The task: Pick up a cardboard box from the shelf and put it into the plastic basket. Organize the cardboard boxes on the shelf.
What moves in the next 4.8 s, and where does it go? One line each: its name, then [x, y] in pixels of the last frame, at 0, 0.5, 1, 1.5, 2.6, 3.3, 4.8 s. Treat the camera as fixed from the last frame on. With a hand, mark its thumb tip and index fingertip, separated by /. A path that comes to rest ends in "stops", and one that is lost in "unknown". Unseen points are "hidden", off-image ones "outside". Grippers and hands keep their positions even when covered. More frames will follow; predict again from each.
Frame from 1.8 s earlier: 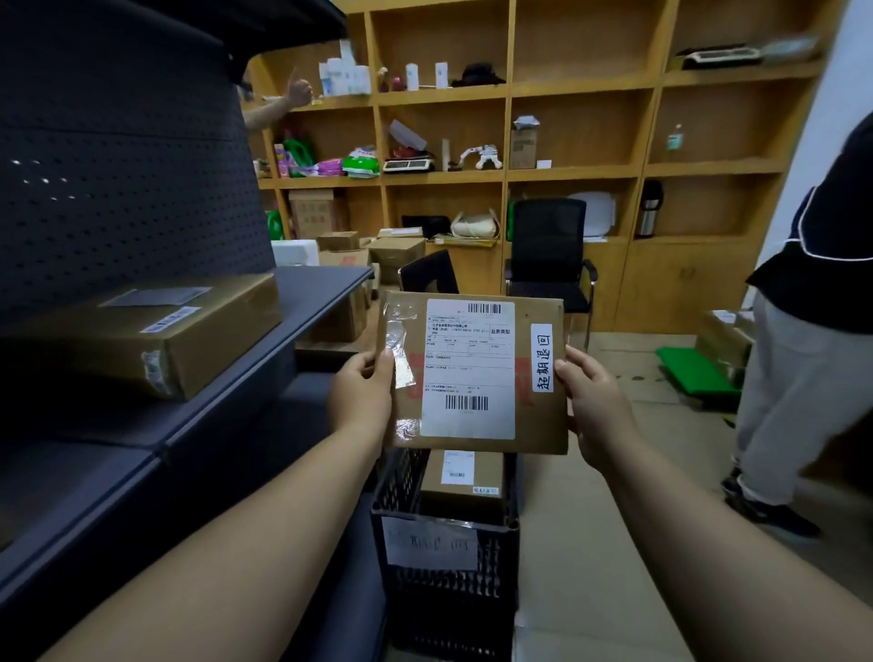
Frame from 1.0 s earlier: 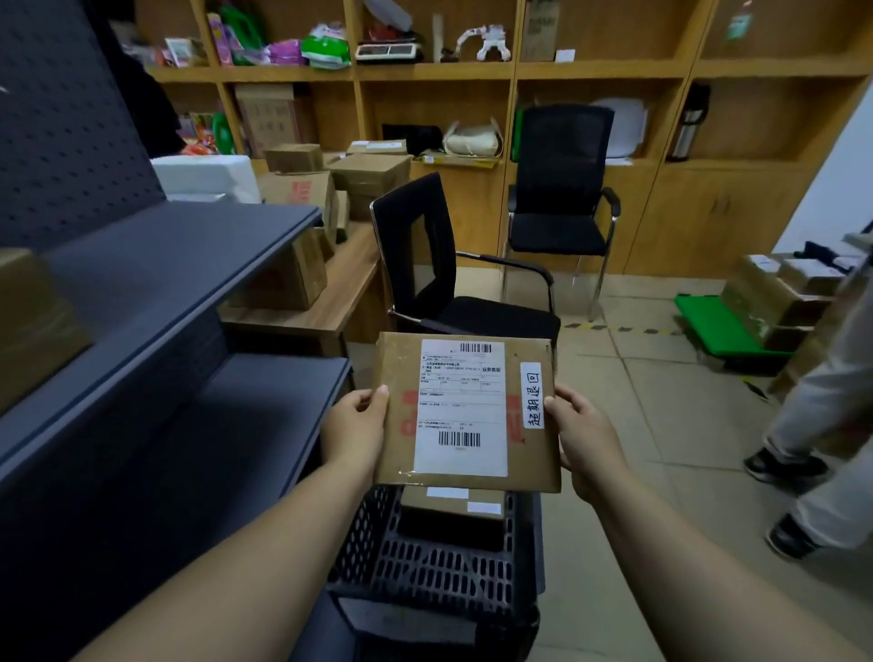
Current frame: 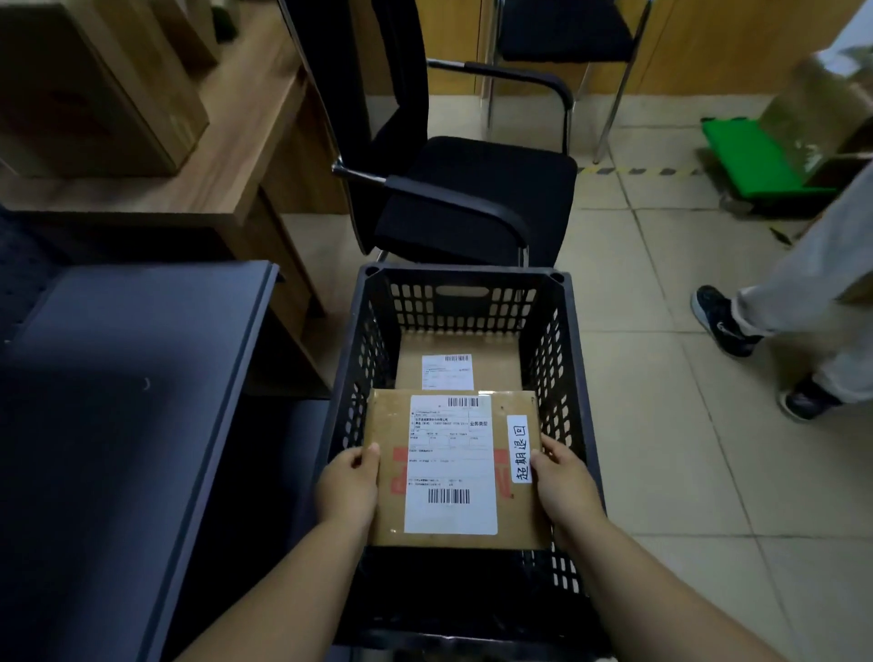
taped cardboard box with red print: [454, 468] [453, 511] [450, 525] [450, 514] [455, 517] [455, 517] hidden
left hand: [366, 439]/[373, 452] [380, 482]/[385, 494] [386, 500]/[390, 512] [387, 486]/[388, 498] [393, 407]/[380, 397] unknown
right hand: [535, 451]/[528, 432] [524, 496]/[516, 479] [516, 507]/[502, 498] [516, 505]/[501, 494] [495, 429]/[497, 401] outside unknown

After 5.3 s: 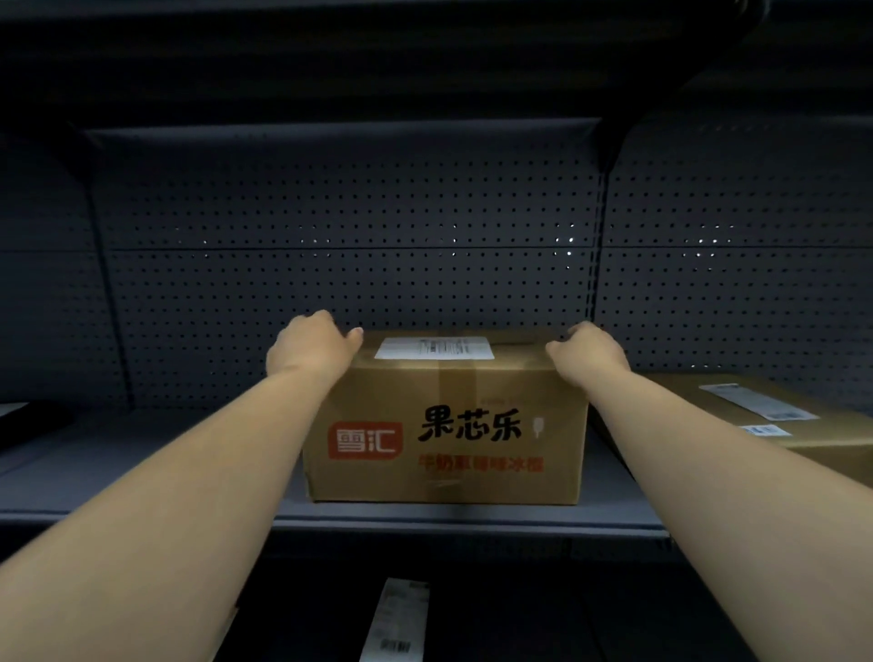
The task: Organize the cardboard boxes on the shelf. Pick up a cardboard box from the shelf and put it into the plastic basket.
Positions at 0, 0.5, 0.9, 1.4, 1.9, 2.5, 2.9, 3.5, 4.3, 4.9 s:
left hand: [357, 324]/[325, 321] [339, 332]/[321, 367] [315, 347]/[292, 377] [286, 394]/[256, 414] [287, 392]/[263, 413] [316, 327]/[306, 366] [335, 320]/[322, 351] [411, 356]/[383, 346] [676, 440]/[629, 431] [708, 399]/[673, 411]
right hand: [554, 341]/[572, 333] [567, 347]/[576, 360] [576, 358]/[595, 378] [586, 398]/[604, 423] [586, 398]/[601, 422] [568, 356]/[572, 374] [558, 337]/[578, 353] [569, 362]/[585, 347] [841, 468]/[863, 446] outside

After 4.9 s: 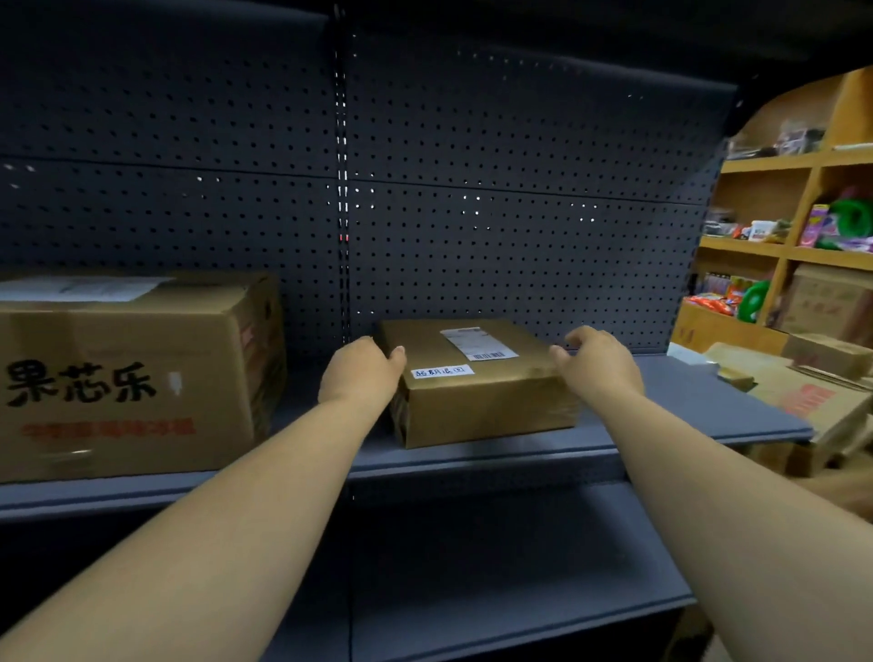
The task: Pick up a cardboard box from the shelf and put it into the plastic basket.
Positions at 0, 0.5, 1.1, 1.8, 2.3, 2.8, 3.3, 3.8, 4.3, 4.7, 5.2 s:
plain flat cardboard box with labels: [476, 378] [488, 376] [485, 372] [476, 327] [491, 327] [505, 321] [603, 393] [845, 602] outside outside outside
left hand: [396, 341]/[375, 355] [401, 340]/[393, 365] [394, 340]/[385, 364] [375, 336]/[363, 337] [387, 342]/[373, 339] [398, 325]/[389, 324] [486, 367]/[485, 365] [662, 500]/[655, 498] [763, 617]/[755, 614] outside outside
right hand: [556, 341]/[567, 337] [555, 347]/[554, 358] [548, 349]/[555, 358] [566, 342]/[570, 348] [584, 342]/[590, 348] [606, 347]/[614, 355] [738, 467]/[754, 482] outside outside outside outside

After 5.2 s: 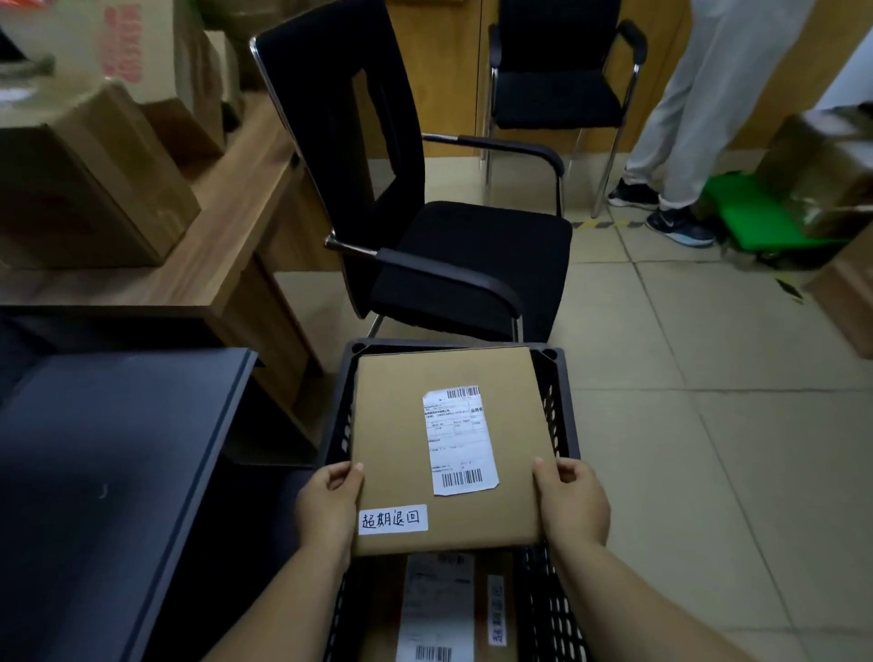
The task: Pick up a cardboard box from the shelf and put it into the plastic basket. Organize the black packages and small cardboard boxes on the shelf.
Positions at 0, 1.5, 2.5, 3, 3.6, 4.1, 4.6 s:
plain flat cardboard box with labels: [449, 449] [449, 462] [457, 479] [457, 479] hidden hidden hidden
left hand: [358, 464]/[356, 463] [378, 458]/[373, 459] [331, 398]/[316, 405] unknown
right hand: [542, 457]/[547, 463] [518, 473]/[530, 469] [450, 401]/[452, 374] outside unknown

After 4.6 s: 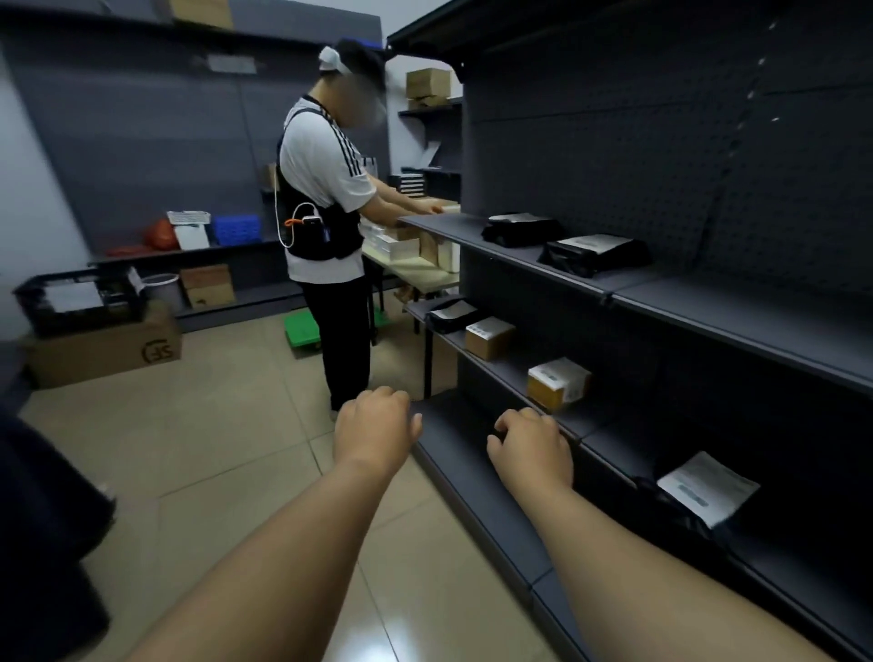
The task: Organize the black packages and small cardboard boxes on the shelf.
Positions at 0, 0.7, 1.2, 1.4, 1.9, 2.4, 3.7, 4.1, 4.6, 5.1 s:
black plastic package with white label: [452, 315] [452, 315] [452, 315] [452, 315] [452, 315] [452, 315] [452, 315] [453, 317] [448, 309] [439, 300]
left hand: [419, 405]/[402, 409] [384, 309]/[375, 315] [370, 282]/[366, 285] [362, 276]/[358, 278] [373, 277]/[368, 280] [413, 271]/[407, 273] [445, 301]/[445, 308] [447, 305]/[447, 312] [440, 296]/[442, 298] [429, 291]/[433, 290]
right hand: [492, 425]/[497, 415] [431, 321]/[436, 320] [409, 297]/[415, 297] [398, 291]/[404, 292] [404, 289]/[411, 289] [439, 283]/[446, 284] [459, 314]/[469, 323] [460, 317]/[454, 319] [453, 306]/[461, 316] [443, 302]/[444, 301]

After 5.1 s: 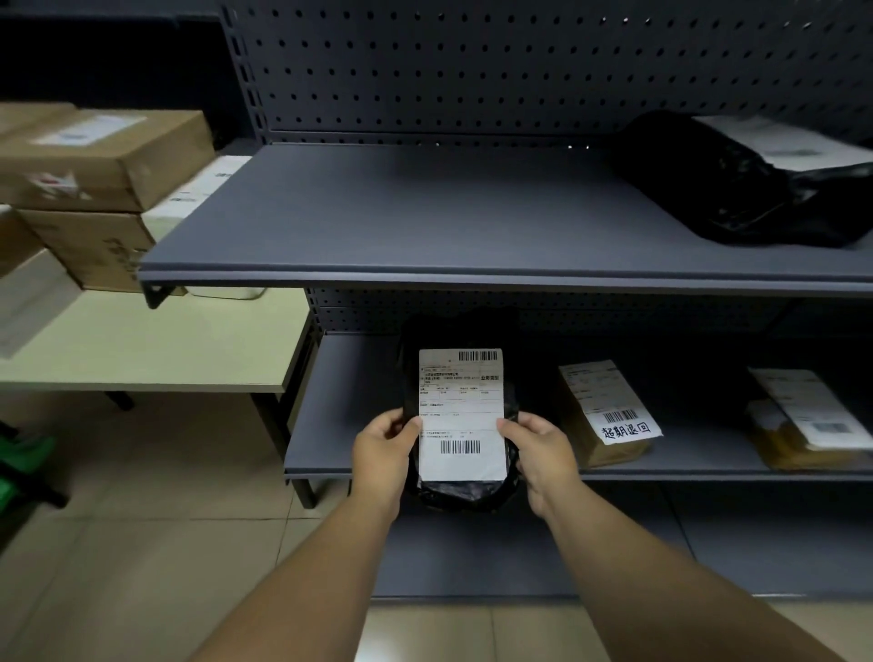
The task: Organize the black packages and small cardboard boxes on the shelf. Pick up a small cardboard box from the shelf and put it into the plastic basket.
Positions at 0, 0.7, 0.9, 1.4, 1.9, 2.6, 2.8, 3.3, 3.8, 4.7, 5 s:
black plastic package with white label: [461, 420] [454, 419] [450, 418] [445, 419] [446, 416] [438, 413] stops
small cardboard box with handwritten label: [607, 411] [607, 411] [607, 411] [607, 411] [607, 411] [607, 411] [607, 411] [607, 411] [607, 411] [627, 404] [651, 417]
left hand: [417, 419]/[416, 408] [411, 413]/[409, 408] [410, 409]/[412, 407] [411, 411]/[412, 414] [409, 404]/[389, 400] [528, 416]/[511, 411] [588, 427]/[566, 424] [636, 445]/[608, 440] [568, 407]/[563, 417] [601, 401]/[596, 397] [629, 418]/[617, 405]
right hand: [496, 424]/[495, 420] [486, 420]/[489, 414] [483, 418]/[485, 414] [474, 418]/[484, 412] [486, 402]/[496, 395] [578, 418]/[577, 402] [651, 430]/[644, 411] [718, 443]/[710, 422] [658, 411]/[651, 420] [657, 403]/[646, 404] [684, 423]/[668, 414]

